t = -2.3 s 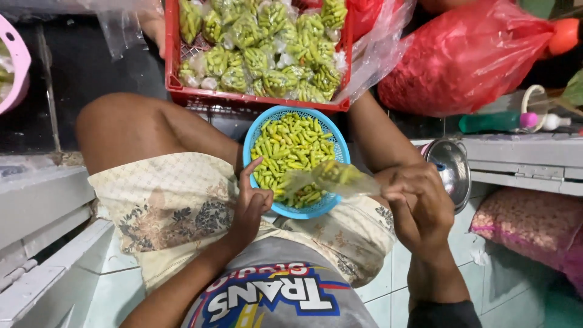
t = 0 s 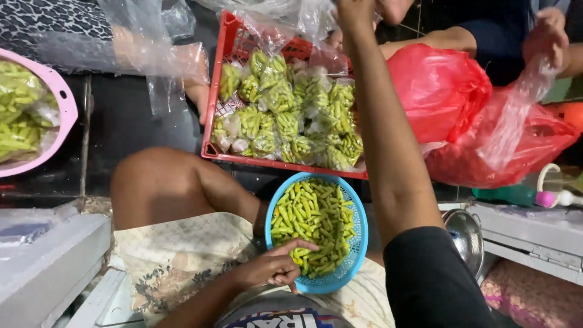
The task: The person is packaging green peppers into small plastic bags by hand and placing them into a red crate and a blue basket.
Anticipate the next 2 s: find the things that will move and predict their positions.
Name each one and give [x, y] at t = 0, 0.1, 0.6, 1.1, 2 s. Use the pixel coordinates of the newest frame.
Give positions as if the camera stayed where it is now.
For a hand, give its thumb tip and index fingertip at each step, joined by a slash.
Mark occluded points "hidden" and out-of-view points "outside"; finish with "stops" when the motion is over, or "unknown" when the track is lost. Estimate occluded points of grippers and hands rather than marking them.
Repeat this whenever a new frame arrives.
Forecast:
empty clear plastic bag: hidden hidden [365, 44] [388, 250] [385, 24]
left hand: [294, 265]/[317, 250] [292, 264]/[318, 251] [289, 260]/[316, 249] [285, 260]/[306, 250] [285, 257]/[303, 247]

